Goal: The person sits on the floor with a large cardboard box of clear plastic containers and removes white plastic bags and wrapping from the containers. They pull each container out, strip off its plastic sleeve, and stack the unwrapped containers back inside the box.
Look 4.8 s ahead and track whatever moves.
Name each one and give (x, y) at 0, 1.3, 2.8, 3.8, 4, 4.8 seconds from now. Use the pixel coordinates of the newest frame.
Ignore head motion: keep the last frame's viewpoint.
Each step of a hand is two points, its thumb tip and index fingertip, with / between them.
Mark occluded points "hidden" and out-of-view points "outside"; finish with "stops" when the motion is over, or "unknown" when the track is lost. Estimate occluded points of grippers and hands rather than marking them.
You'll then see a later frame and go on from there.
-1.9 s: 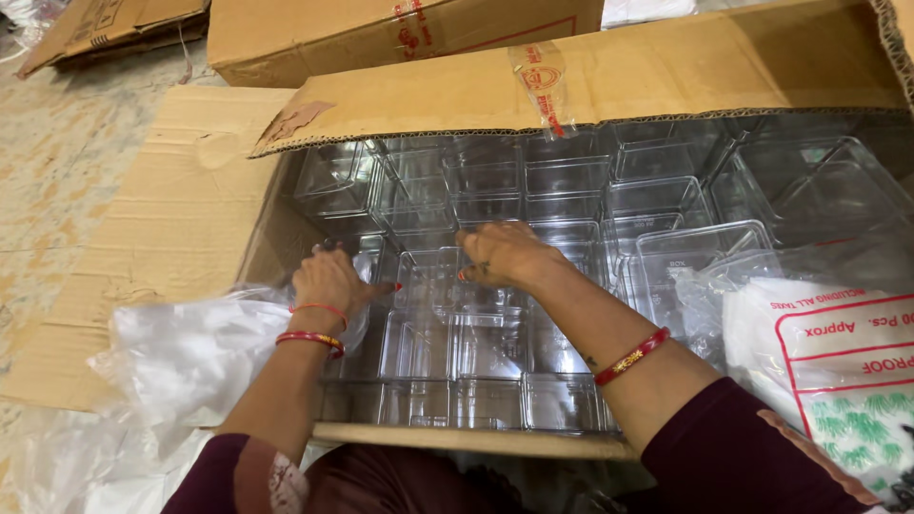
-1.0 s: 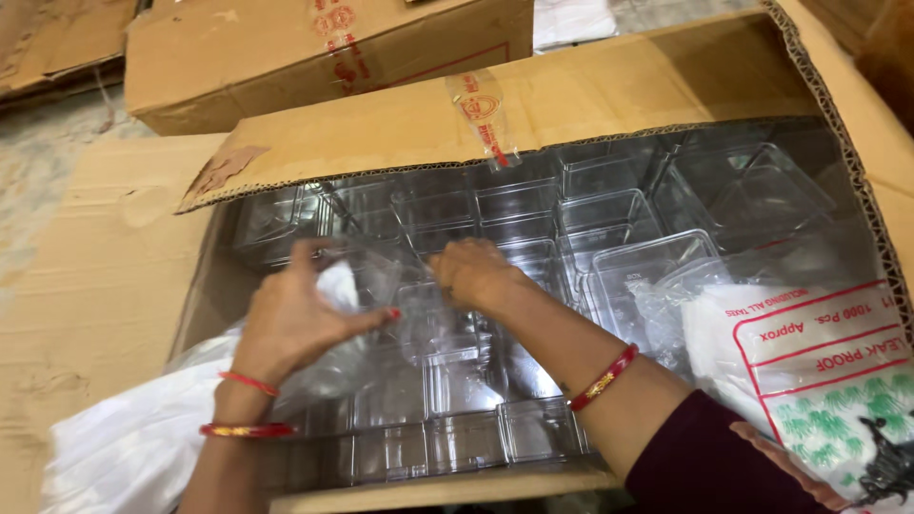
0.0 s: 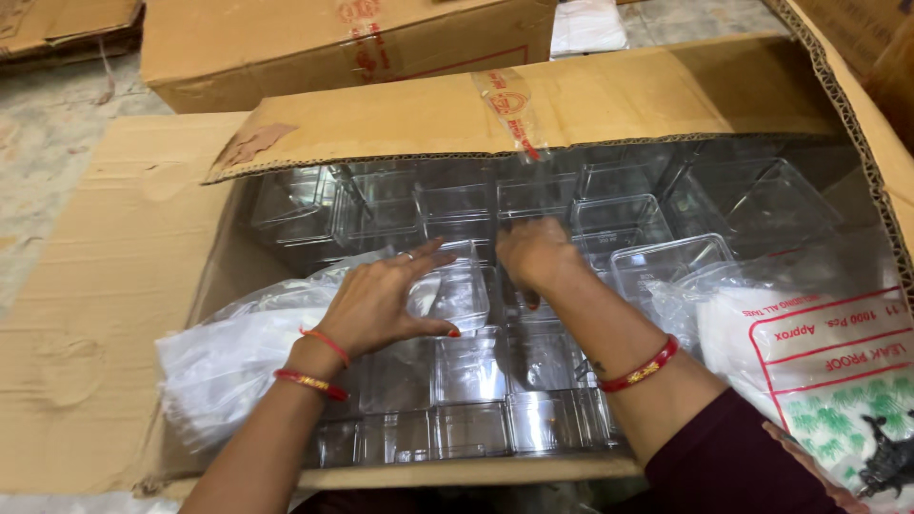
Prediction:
bundle of white plastic bags: (240, 357) (217, 379) (361, 320) stops
thin clear plastic bag: hidden hidden hidden hidden (394, 270) (391, 297)
clear plastic container: (450, 293) (401, 288) hidden hidden hidden hidden
clear plastic container: (540, 278) (400, 246) hidden hidden hidden hidden
left hand: (450, 335)/(451, 256) (372, 323)/(350, 273) (350, 223)/(347, 214) (342, 225)/(327, 213) (345, 230)/(334, 196) (291, 206)/(306, 205)
right hand: (536, 304)/(513, 245) (401, 296)/(389, 193) (383, 201)/(375, 176) (382, 226)/(382, 219) (386, 201)/(391, 213) (462, 149)/(446, 156)

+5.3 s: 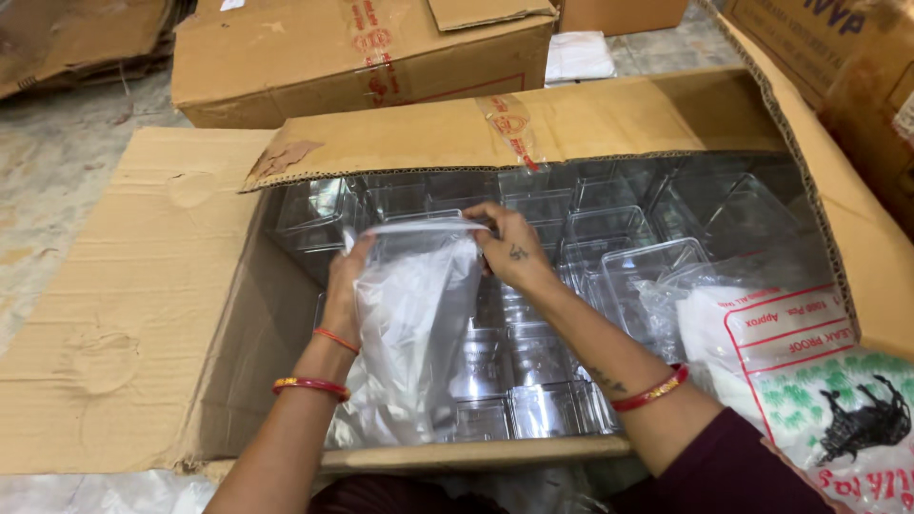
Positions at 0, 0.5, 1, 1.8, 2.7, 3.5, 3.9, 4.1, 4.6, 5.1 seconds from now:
bundle of white plastic bags: (388, 336) (313, 347) (277, 331) hidden outside (398, 371) (402, 366) (401, 364) (400, 368) (395, 371)
thin clear plastic bag: (421, 307) (410, 295) (405, 273) hidden hidden hidden hidden hidden hidden hidden
left hand: (370, 236)/(390, 244) (367, 227)/(385, 237) (353, 232)/(368, 241) unknown
right hand: (477, 233)/(469, 217) (472, 206)/(458, 204) (459, 212)/(458, 215) (448, 285)/(449, 237) (456, 291)/(449, 246) (438, 272)/(437, 261) (435, 278)/(435, 270) (433, 274)/(434, 270) (419, 273)/(416, 272) (421, 247)/(413, 262)

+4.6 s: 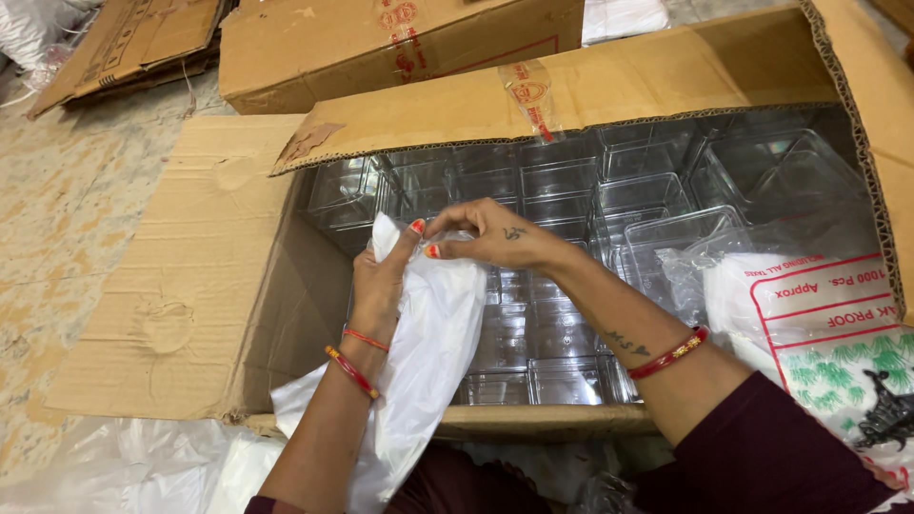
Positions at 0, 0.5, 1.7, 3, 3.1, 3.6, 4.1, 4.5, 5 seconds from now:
bundle of white plastic bags: (421, 343) (417, 345) (405, 372) (274, 415) (150, 484) (139, 488) (131, 492) (127, 494) (219, 497)
thin clear plastic bag: hidden (428, 281) (424, 258) (338, 296) (188, 363) (241, 485) (241, 485) (241, 485) hidden
clear plastic container: hidden hidden (469, 231) (368, 316) (238, 380) (249, 438) (257, 480) (257, 480) hidden
left hand: (413, 226)/(415, 237) (394, 219)/(410, 231) (415, 236)/(433, 236) (246, 281)/(266, 253) (118, 340)/(142, 307) (82, 405)/(101, 401) (49, 409)/(79, 409) (82, 421)/(106, 435) (251, 425)/(269, 426)
right hand: (437, 250)/(436, 249) (438, 224)/(431, 239) (496, 196)/(487, 194) (492, 155)/(490, 168) (479, 172)/(481, 183) (461, 209)/(459, 215) (455, 222)/(451, 225) (474, 248)/(471, 247) (476, 280)/(478, 267)

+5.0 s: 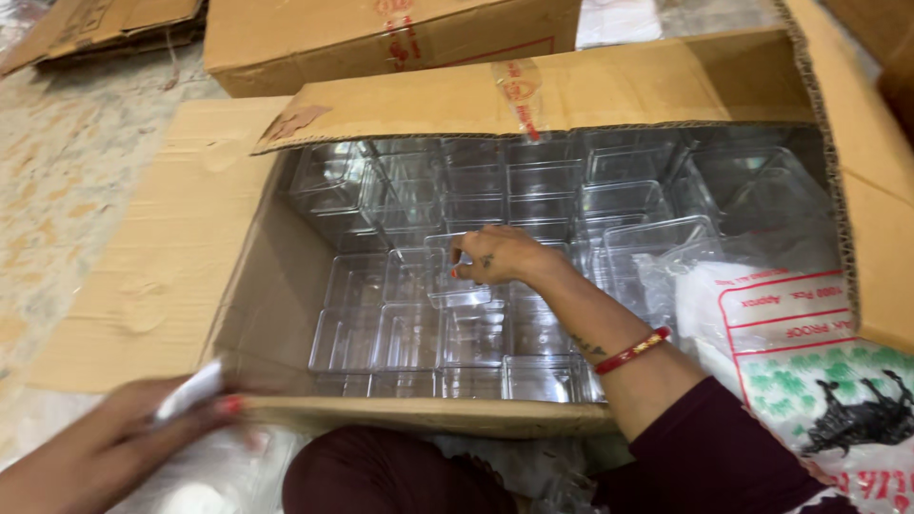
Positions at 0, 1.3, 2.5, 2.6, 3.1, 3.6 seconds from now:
bundle of white plastic bags: (179, 478) (429, 356) (414, 361) (402, 368) (406, 373) (401, 382)
thin clear plastic bag: hidden hidden (398, 272) (400, 284) (405, 297) (438, 299)
left hand: (217, 407)/(236, 409) (440, 222)/(436, 222) (385, 201)/(397, 206) (397, 214)/(410, 218) (426, 247)/(430, 253) (432, 240)/(440, 249)
right hand: (456, 274)/(459, 261) (469, 232)/(470, 236) (495, 193)/(485, 183) (492, 215)/(482, 199) (498, 236)/(490, 218) (499, 247)/(496, 238)

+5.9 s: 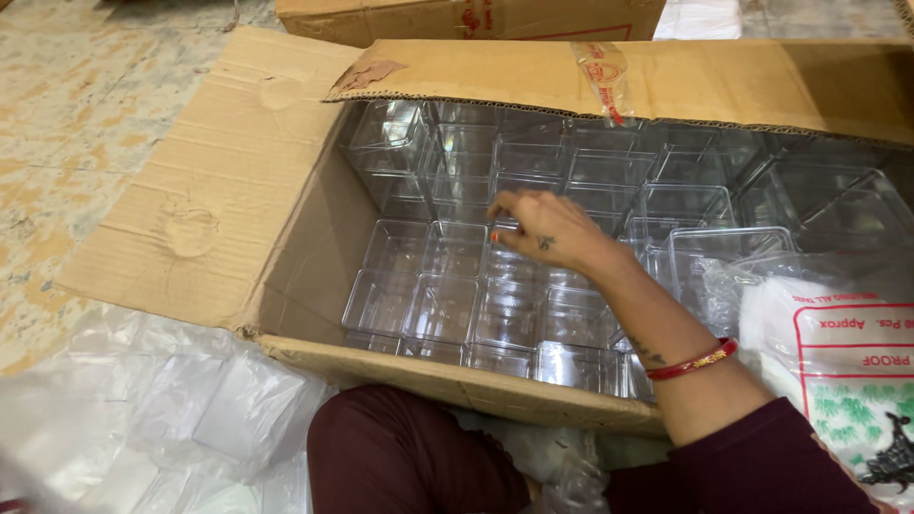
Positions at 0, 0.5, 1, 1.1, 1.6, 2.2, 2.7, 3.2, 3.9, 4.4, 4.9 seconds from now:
bundle of white plastic bags: (43, 457) (74, 418) (145, 276) (97, 383) (286, 291) (295, 290) (228, 305) (275, 283) (316, 293) (322, 294) (285, 274)
clear plastic container: (574, 321) (574, 321) (571, 322) (569, 320) (544, 307) (509, 294) (514, 290) (517, 303) stops
clear plastic container: (443, 310) (443, 310) (443, 310) (443, 310) (447, 307) (448, 308) (443, 294) (509, 258) (524, 279) (527, 279) (531, 281)
left hand: (15, 328)/(27, 345) (157, 323)/(163, 341) (199, 277)/(199, 275) (299, 249)/(295, 256) (429, 360)/(459, 273) (432, 346)/(458, 278) (423, 326)/(435, 261) (487, 304)/(483, 223) (524, 329)/(518, 242) (535, 329)/(520, 242) (453, 265)/(454, 222)
right hand: (498, 236)/(497, 215) (515, 339)/(517, 296) (570, 388)/(535, 324) (571, 382)/(540, 324) (548, 340)/(525, 280) (510, 281)/(488, 258) (520, 326)/(497, 247) (557, 261)/(565, 238) (537, 235)/(549, 221) (538, 229)/(544, 214) (546, 226)/(540, 226)

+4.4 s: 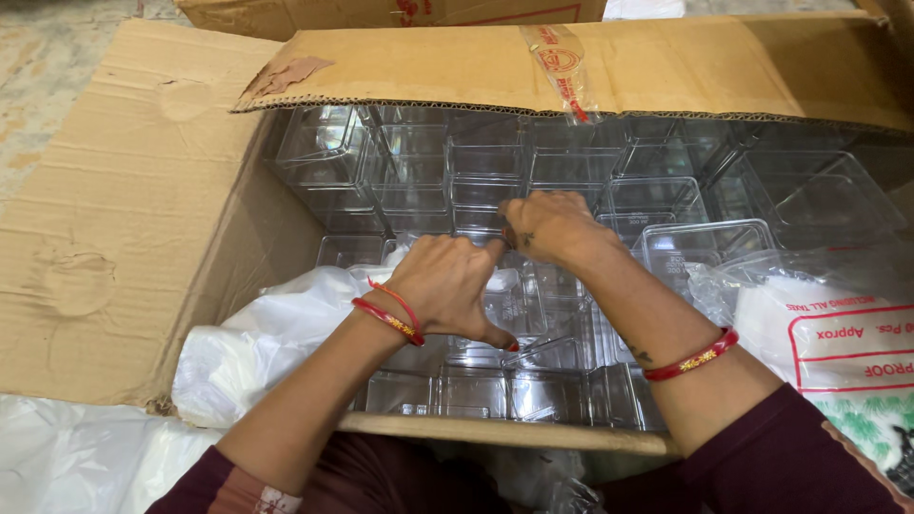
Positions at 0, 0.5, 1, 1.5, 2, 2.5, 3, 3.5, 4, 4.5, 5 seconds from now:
bundle of white plastic bags: (257, 343) (213, 317) (252, 313) (257, 308) (171, 318) (264, 324) outside (521, 466) (545, 454) (548, 474) (541, 499)
clear plastic container: (412, 266) (412, 266) (416, 270) (413, 274) (401, 243) (507, 288) (565, 331) stops
left hand: (510, 353)/(485, 255) (414, 284)/(410, 234) (415, 319)/(406, 228) (410, 315)/(406, 233) (398, 315)/(360, 204) (508, 360)/(482, 222) outside/(425, 347) (489, 296)/(531, 293) (541, 336)/(541, 325) (531, 338)/(521, 319) (476, 308)/(484, 357)
right hand: (504, 235)/(508, 217) (512, 232)/(505, 230) (506, 235)/(508, 243) (516, 241)/(516, 248) (521, 225)/(521, 233) (518, 224)/(515, 225) (515, 199)/(502, 197) (524, 468)/(539, 310) (597, 353)/(585, 337) (611, 352)/(598, 332) (609, 361)/(584, 359)

